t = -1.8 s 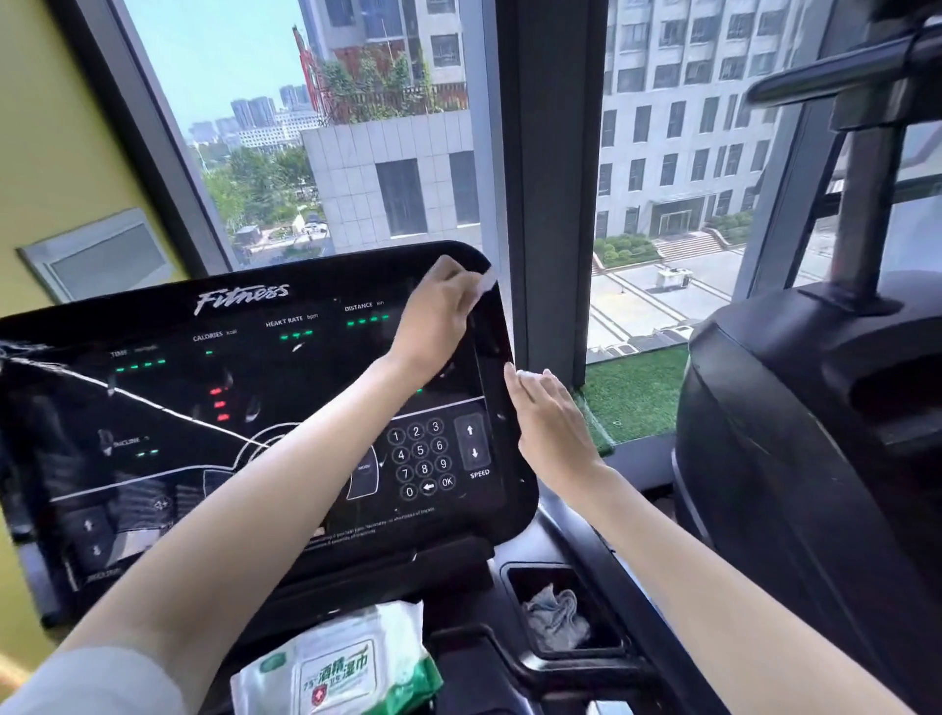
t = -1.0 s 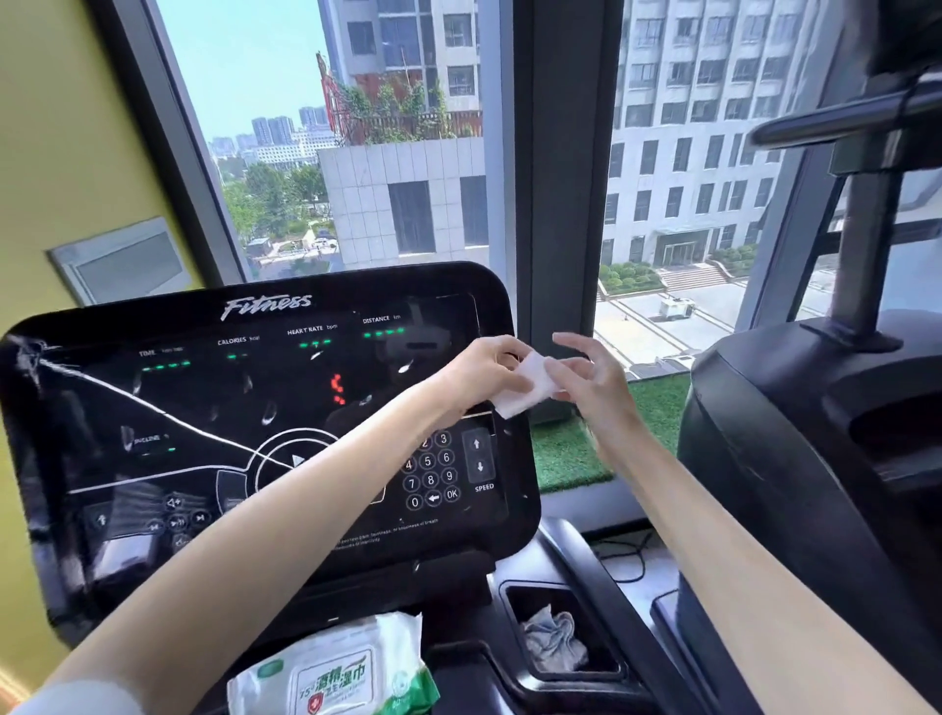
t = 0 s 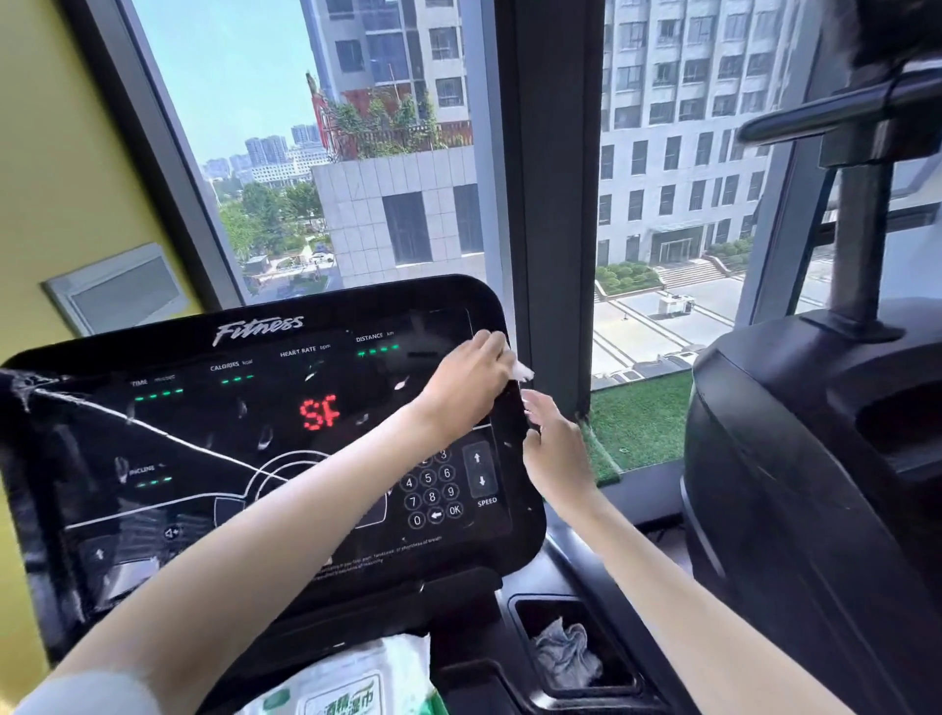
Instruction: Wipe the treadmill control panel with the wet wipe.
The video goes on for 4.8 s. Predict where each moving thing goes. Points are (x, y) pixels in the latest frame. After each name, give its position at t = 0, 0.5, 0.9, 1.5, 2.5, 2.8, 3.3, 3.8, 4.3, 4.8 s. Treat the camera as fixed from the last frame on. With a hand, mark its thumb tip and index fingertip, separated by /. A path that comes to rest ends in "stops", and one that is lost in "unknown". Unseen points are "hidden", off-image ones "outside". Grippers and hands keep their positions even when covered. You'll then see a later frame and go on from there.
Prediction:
white wet wipe: (520, 370) (533, 390) (515, 367) (502, 360) (549, 461) (539, 433) (547, 502) (557, 506) (556, 522) (515, 562)
left hand: (471, 380)/(493, 373) (499, 393)/(516, 393) (493, 380)/(507, 370) (491, 371)/(509, 362) (517, 455)/(533, 453) (503, 442)/(522, 435) (511, 496)/(536, 496) (515, 515)/(536, 502) (522, 533)/(537, 525) (484, 553)/(498, 552)
right hand: (540, 436)/(523, 393) (529, 423)/(525, 396) (533, 435)/(514, 413) (561, 533)/(525, 467) (552, 553)/(530, 496) (561, 563)/(538, 526) (551, 538)/(565, 527) (556, 540)/(564, 512) (558, 545)/(561, 510) (554, 533)/(562, 500)

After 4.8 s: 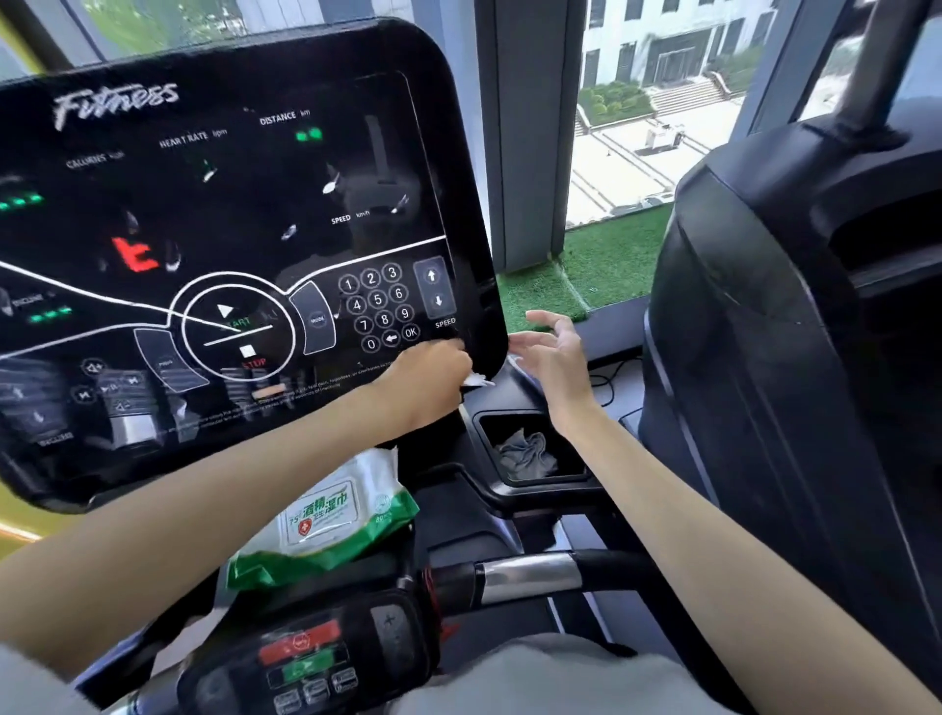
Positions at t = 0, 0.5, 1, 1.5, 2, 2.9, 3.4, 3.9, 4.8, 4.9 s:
white wet wipe: (475, 380) (493, 222) (404, 53) (266, 2) (189, 133) outside outside outside (6, 211) outside
left hand: (443, 373)/(459, 373) (445, 234)/(467, 228) (371, 78)/(389, 62) (258, 24)/outside (137, 139)/(130, 146) outside outside outside outside outside
right hand: (514, 351)/(523, 318) (509, 305)/(501, 271) (446, 258)/(415, 184) (375, 102)/(357, 58) (210, 136)/(197, 128) (97, 310)/(34, 242) (99, 304)/(85, 244) (112, 312)/(76, 239) (113, 297)/(72, 236) (113, 295)/(76, 237)

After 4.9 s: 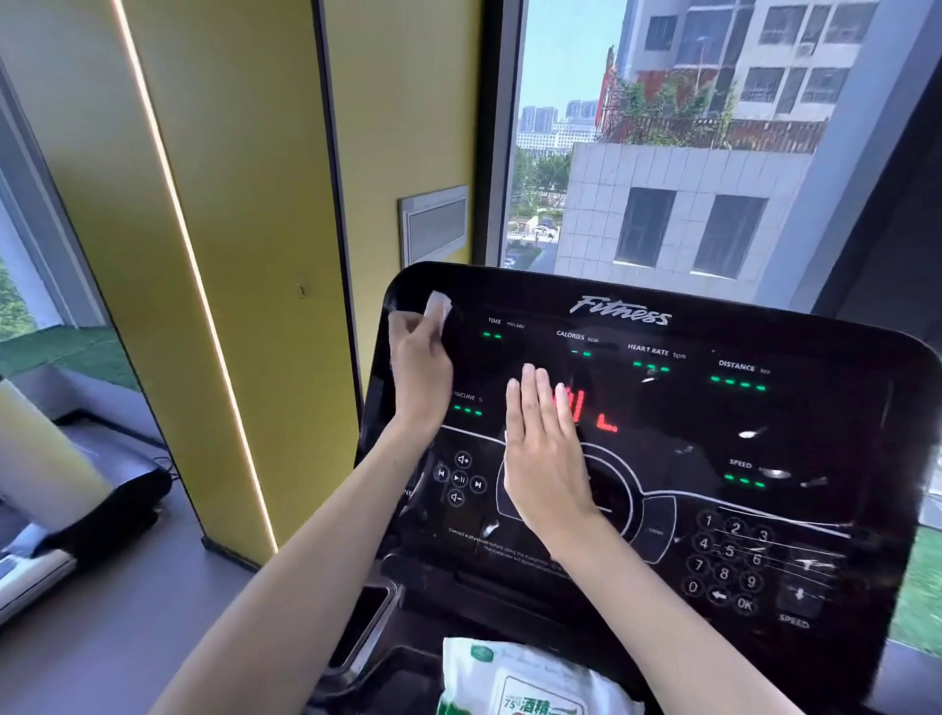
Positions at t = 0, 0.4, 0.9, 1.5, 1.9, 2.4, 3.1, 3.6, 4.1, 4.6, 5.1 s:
white wet wipe: (437, 310) (478, 313) (506, 319) (542, 329) (484, 311) (602, 356) (664, 361) (585, 320) (707, 365) (641, 335) (784, 388)
left hand: (428, 339)/(439, 308) (469, 347)/(489, 308) (492, 349)/(506, 307) (516, 360)/(544, 320) (480, 350)/(488, 313) (552, 386)/(598, 347) (599, 391)/(657, 351) (578, 357)/(580, 310) (653, 384)/(696, 357) (617, 386)/(639, 337) (725, 415)/(771, 383)
right hand: (528, 429)/(528, 376) (547, 448)/(525, 392) (655, 466)/(630, 407) (650, 465)/(626, 409) (640, 459)/(625, 410) (651, 470)/(627, 412) (719, 496)/(709, 411) (725, 502)/(708, 415) (725, 500)/(709, 417) (787, 518)/(780, 436) (802, 548)/(802, 465)

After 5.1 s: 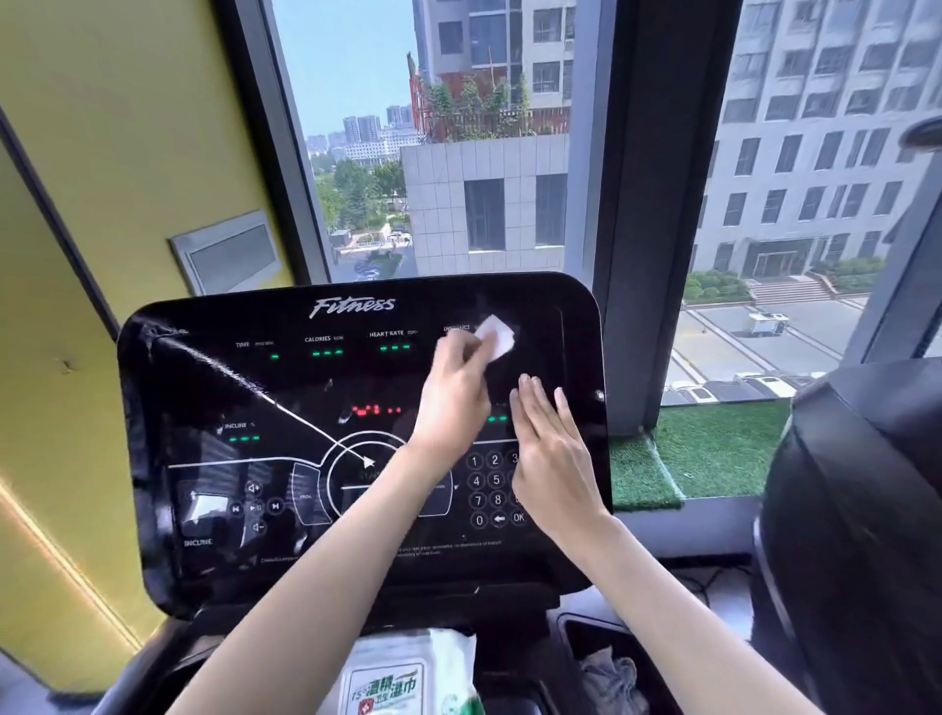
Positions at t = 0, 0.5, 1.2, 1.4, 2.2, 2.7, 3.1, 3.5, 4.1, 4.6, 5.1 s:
white wet wipe: (495, 336) (478, 298) (540, 343) (548, 360) (545, 396) (497, 377) (448, 348) (440, 358) (521, 385) (509, 425) (368, 364)
left hand: (461, 371)/(485, 335) (455, 337)/(480, 306) (496, 361)/(538, 347) (500, 372)/(541, 363) (498, 422)/(539, 398) (461, 402)/(493, 374) (428, 388)/(450, 351) (422, 400)/(442, 358) (492, 425)/(514, 391) (465, 455)/(501, 423) (350, 407)/(366, 362)
right hand: (539, 457)/(525, 393) (542, 463)/(524, 395) (574, 503)/(561, 436) (575, 510)/(564, 446) (579, 503)/(565, 447) (572, 508)/(561, 440) (573, 511)/(559, 442) (568, 516)/(548, 435) (547, 516)/(533, 440) (542, 520)/(537, 441) (534, 529)/(535, 440)

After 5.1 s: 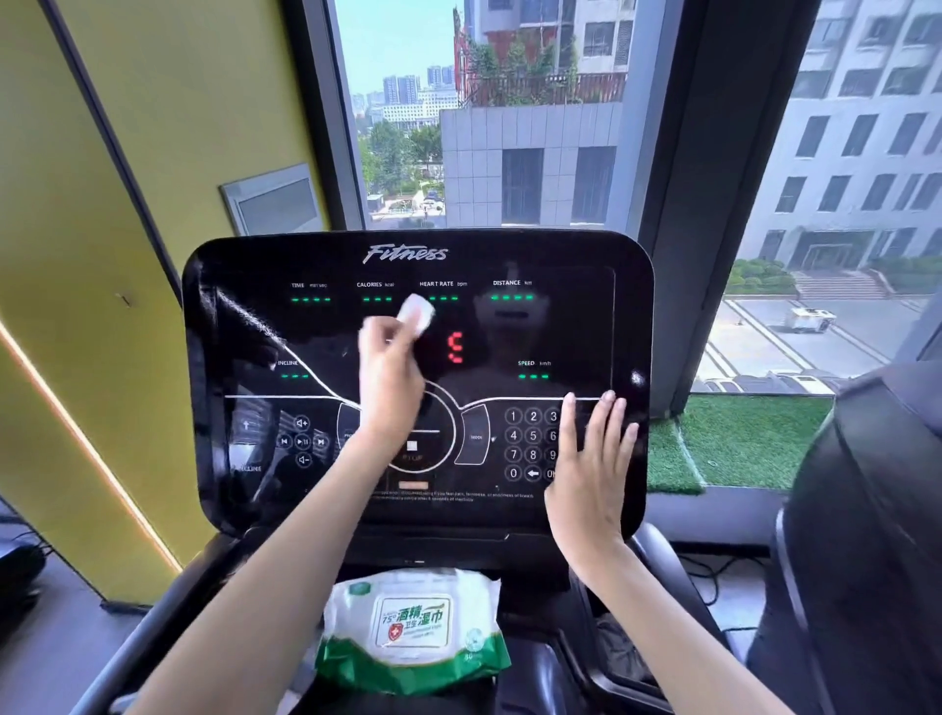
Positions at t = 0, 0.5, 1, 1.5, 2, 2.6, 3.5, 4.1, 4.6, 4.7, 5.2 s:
white wet wipe: (417, 313) (360, 311) (401, 329) (392, 343) (280, 332) (315, 366) (229, 309) (418, 228) (573, 259) (581, 276) (606, 419)
left hand: (396, 353)/(415, 311) (354, 357)/(364, 313) (383, 371)/(399, 342) (365, 377)/(387, 343) (281, 375)/(289, 351) (288, 399)/(313, 357) (235, 339)/(234, 305) (409, 262)/(423, 214) (535, 287)/(576, 245) (540, 304)/(579, 270) (548, 437)/(594, 419)
right hand: (566, 486)/(575, 400) (531, 463)/(506, 385) (503, 445)/(482, 388) (496, 443)/(482, 387) (481, 445)/(464, 384) (392, 450)/(356, 383) (403, 424)/(368, 374) (510, 383)/(497, 315) (581, 406)/(579, 340) (590, 420)/(587, 351) (614, 507)/(606, 444)

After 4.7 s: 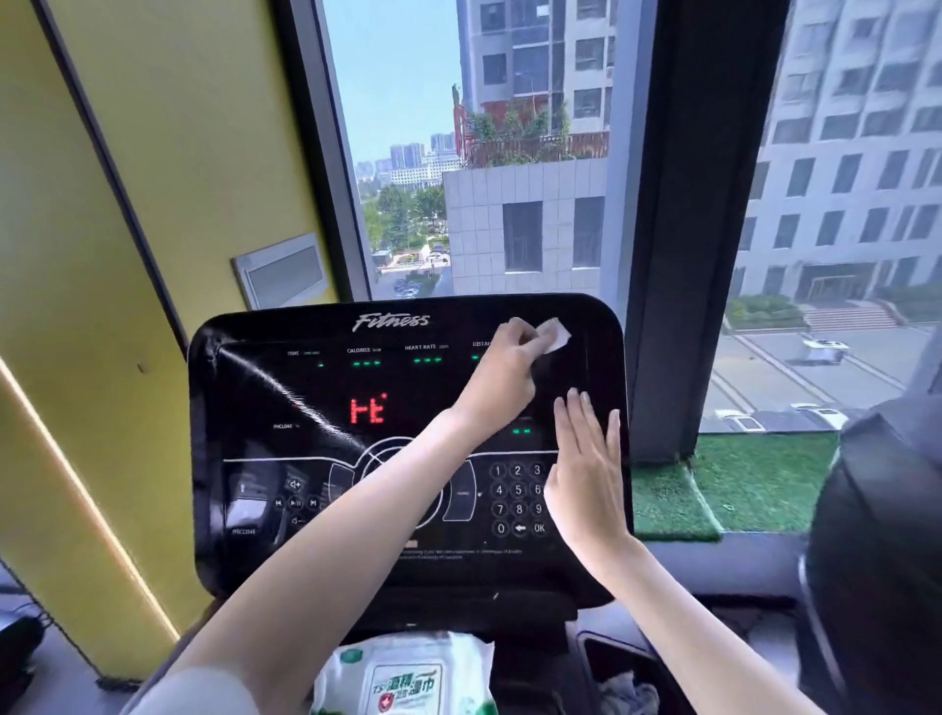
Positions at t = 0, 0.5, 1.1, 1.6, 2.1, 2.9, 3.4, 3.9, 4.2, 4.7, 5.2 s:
white wet wipe: (552, 335) (586, 470) (583, 499) (568, 496) (542, 493) (510, 542) (451, 480) (508, 545) (471, 480) (453, 524) (396, 489)
left hand: (516, 362)/(550, 329) (531, 490)/(575, 471) (525, 518)/(572, 499) (516, 520)/(565, 504) (484, 510)/(537, 491) (461, 565)/(516, 534) (421, 536)/(457, 482) (463, 545)/(510, 522) (442, 524)/(473, 482) (414, 554)/(455, 515) (383, 536)/(401, 485)
right hand: (571, 472)/(563, 404) (600, 560)/(588, 495) (617, 605)/(598, 590) (606, 602)/(592, 607) (609, 602)/(597, 616) (565, 604)/(539, 574) (565, 615)/(533, 586) (508, 628)/(499, 593) (514, 641)/(504, 575) (506, 641)/(505, 567) (479, 624)/(473, 571)

